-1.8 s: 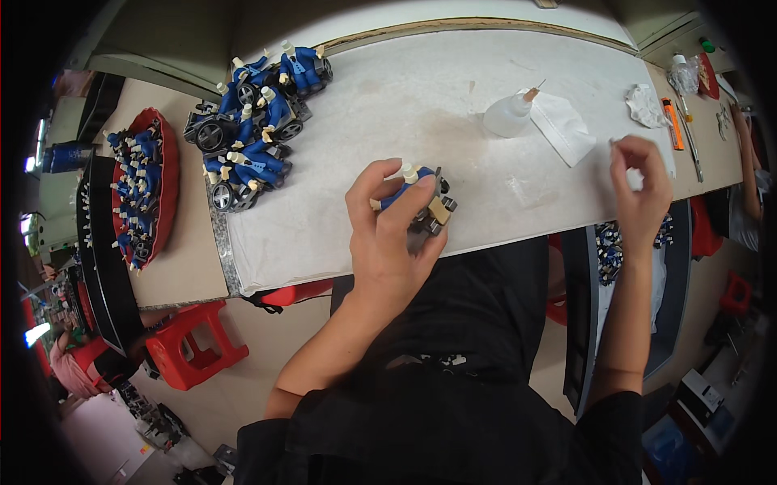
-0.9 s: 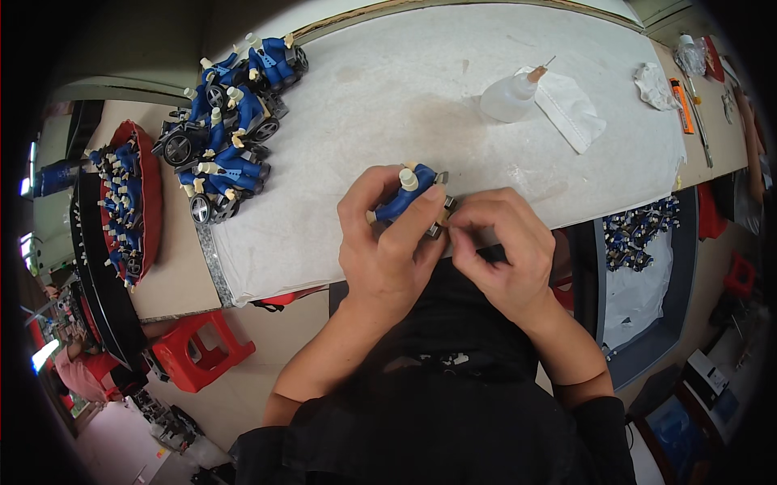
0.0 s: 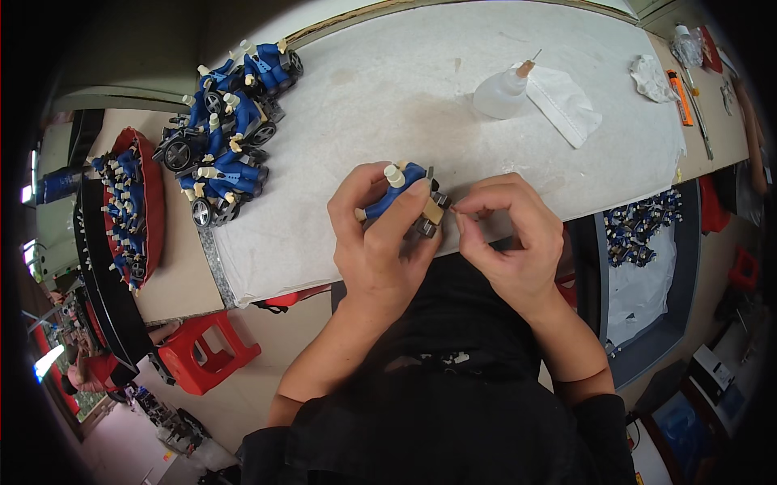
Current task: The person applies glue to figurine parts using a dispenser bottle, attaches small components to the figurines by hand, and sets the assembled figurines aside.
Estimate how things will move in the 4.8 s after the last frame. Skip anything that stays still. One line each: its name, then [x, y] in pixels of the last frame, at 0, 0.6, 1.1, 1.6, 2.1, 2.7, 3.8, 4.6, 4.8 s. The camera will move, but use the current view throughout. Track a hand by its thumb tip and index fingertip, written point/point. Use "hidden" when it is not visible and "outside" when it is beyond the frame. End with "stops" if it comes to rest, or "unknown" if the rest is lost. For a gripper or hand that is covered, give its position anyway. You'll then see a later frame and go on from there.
blue wheelchair figurine: [408, 196] [408, 197] [408, 198] [408, 193] [407, 190] [461, 241] [426, 201] [440, 203] [442, 203]
small red sanding pad: [453, 209] hidden hidden hidden [628, 60] [685, 80] [634, 49] [569, 186] [478, 252]
right hand: [459, 222]/[470, 209] [451, 227]/[458, 218] [450, 234]/[457, 225] [449, 228]/[458, 219] [633, 82]/[643, 62] [499, 263]/[501, 210] [639, 57]/[643, 52] [563, 183]/[566, 156] [506, 227]/[503, 220]

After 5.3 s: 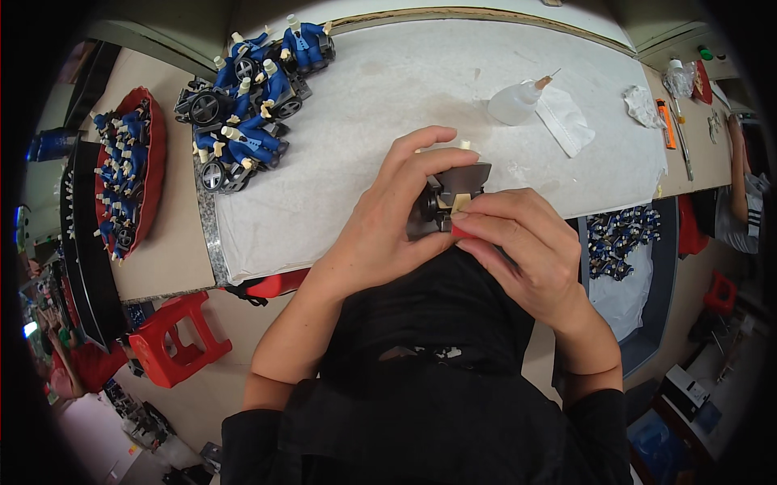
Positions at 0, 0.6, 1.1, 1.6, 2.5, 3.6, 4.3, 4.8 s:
blue wheelchair figurine: [455, 192] [457, 194] [455, 192] [457, 190] [455, 191] [506, 232] [636, 284] hidden
small red sanding pad: [460, 230] [464, 229] [456, 229] [472, 224] [469, 227] [602, 90] stops
left hand: [456, 235]/[473, 159] [455, 234]/[474, 166] [456, 234]/[472, 162] [455, 234]/[472, 162] [454, 232]/[469, 162] [500, 269]/[529, 209] [515, 288]/[548, 243] [356, 252]/[364, 239]
right hand: [474, 236]/[470, 219] [473, 228]/[482, 220] [470, 237]/[477, 231] [482, 231]/[491, 226] [478, 231]/[484, 230] [559, 261]/[567, 196] [644, 285]/[655, 278] [640, 258]/[645, 263]

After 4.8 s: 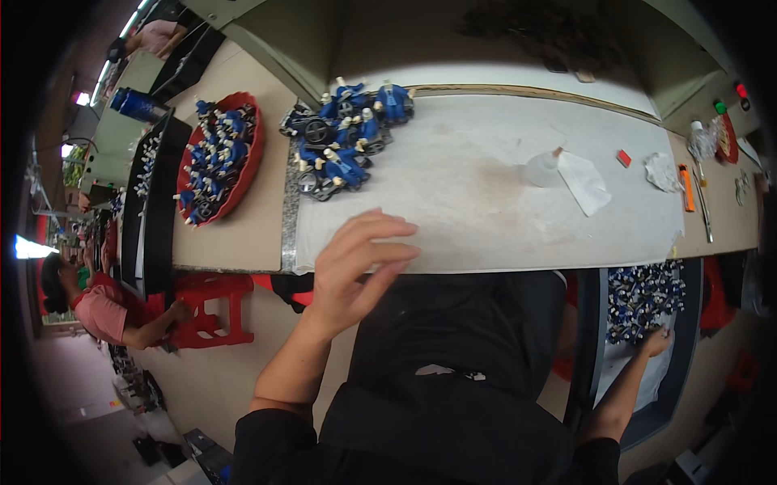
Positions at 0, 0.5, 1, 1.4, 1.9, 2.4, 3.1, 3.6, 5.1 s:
blue wheelchair figurine: [392, 103] [425, 127] [463, 156] [463, 164] [467, 172] stops
needle-tip glue bottle: [541, 170] [541, 170] [592, 208] [587, 235] [515, 239] [515, 238] [516, 237] [519, 239] hidden
left hand: [401, 259]/[410, 248] [399, 103]/[393, 82] [461, 202]/[466, 126] [459, 190]/[478, 148] [456, 206]/[476, 160] stops
right hand: [664, 325]/[669, 331] [556, 185]/[575, 144] [583, 215]/[600, 188] [580, 243]/[603, 229] [491, 258]/[527, 231] [489, 259]/[526, 232] [492, 257]/[529, 231] [496, 260]/[536, 234] unknown

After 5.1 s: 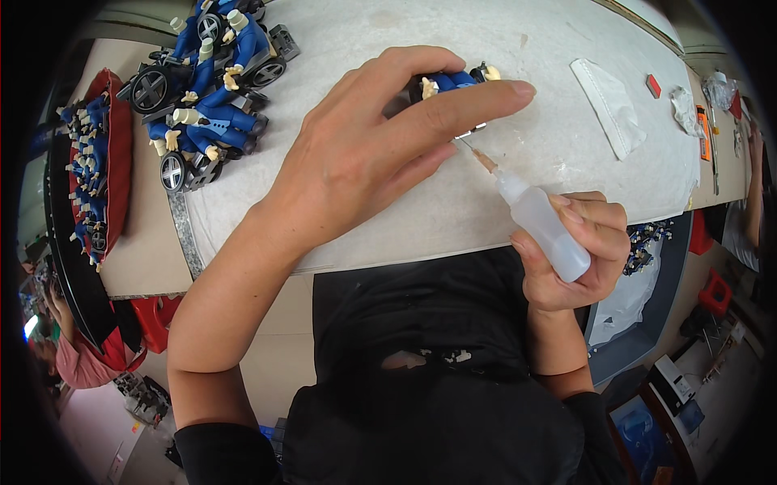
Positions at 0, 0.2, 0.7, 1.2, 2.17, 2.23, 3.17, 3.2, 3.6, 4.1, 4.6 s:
needle-tip glue bottle: hidden [546, 228] [545, 226] [551, 225] [610, 115] [597, 99] [551, 40] stops
gray backrest part with tan tab: hidden hidden hidden hidden hidden hidden hidden [684, 37] [495, 126] [464, 126] [458, 129]
left hand: [431, 141]/[481, 84] [429, 142]/[479, 84] [430, 140]/[477, 80] [429, 140]/[475, 79] [425, 135]/[467, 69] [427, 144]/[460, 71] [436, 138]/[481, 78] [437, 137]/[482, 77] [444, 127]/[490, 66] [448, 129]/[493, 68] [451, 130]/[495, 70]

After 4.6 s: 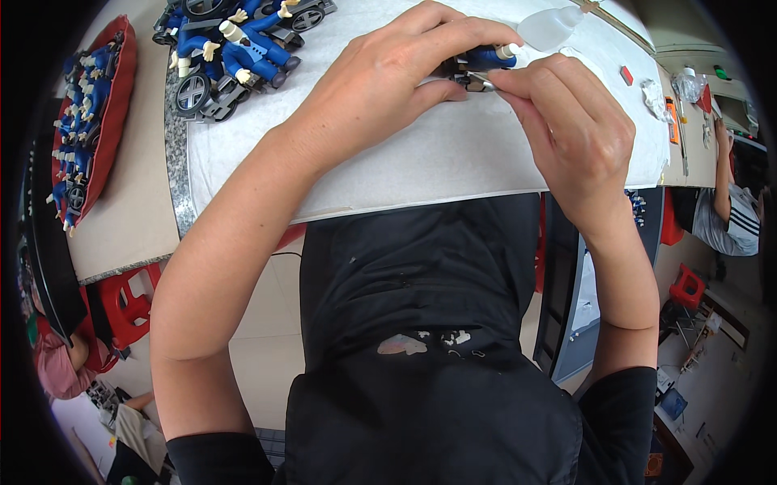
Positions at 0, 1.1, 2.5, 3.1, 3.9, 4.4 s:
blue wheelchair figurine: [476, 63] [462, 52] [496, 274] [488, 293] [483, 288] [495, 222]
folded white tissue: [581, 76] [581, 76] [581, 76] [581, 76] [581, 76] [572, 151]
gray backrest part with tan tab: [478, 81] [474, 71] [509, 275] [501, 293] [495, 281] [511, 215]
left hand: [466, 88]/[509, 40] [475, 74]/[490, 27] [475, 312]/[491, 220] [466, 323]/[493, 247] [464, 317]/[496, 252] [479, 275]/[486, 171]
right hand: [508, 89]/[505, 74] [514, 75]/[506, 63] [503, 292]/[487, 251] [492, 316]/[480, 276] [495, 277]/[488, 252] [584, 192]/[598, 168]

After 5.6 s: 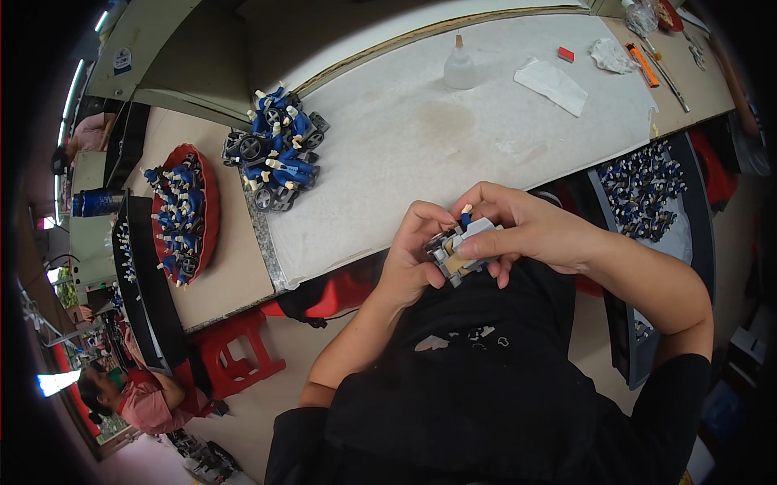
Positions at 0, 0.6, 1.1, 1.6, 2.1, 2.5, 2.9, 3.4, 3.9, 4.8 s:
blue wheelchair figurine: [461, 247] [469, 251] [470, 256] [478, 295] [492, 318] [619, 252] hidden hidden hidden hidden
gray backrest part with tan tab: [474, 240] [483, 247] [482, 249] [493, 291] [509, 316] hidden hidden hidden hidden hidden
left hand: [433, 286]/[444, 216] [458, 309]/[455, 230] [444, 301]/[460, 230] [459, 344]/[499, 277] [462, 366]/[505, 311] [502, 323]/[528, 243] [388, 264]/[387, 231] [228, 187]/[218, 158] [227, 160]/[223, 137] [430, 163]/[428, 128]
right hand: [464, 245]/[458, 226] [474, 274]/[460, 232] [465, 270]/[461, 241] [474, 314]/[482, 277] [481, 340]/[494, 304] [621, 266]/[628, 242] [687, 208]/[699, 212] [687, 183]/[695, 180] [648, 107]/[648, 93] [501, 81]/[500, 42]

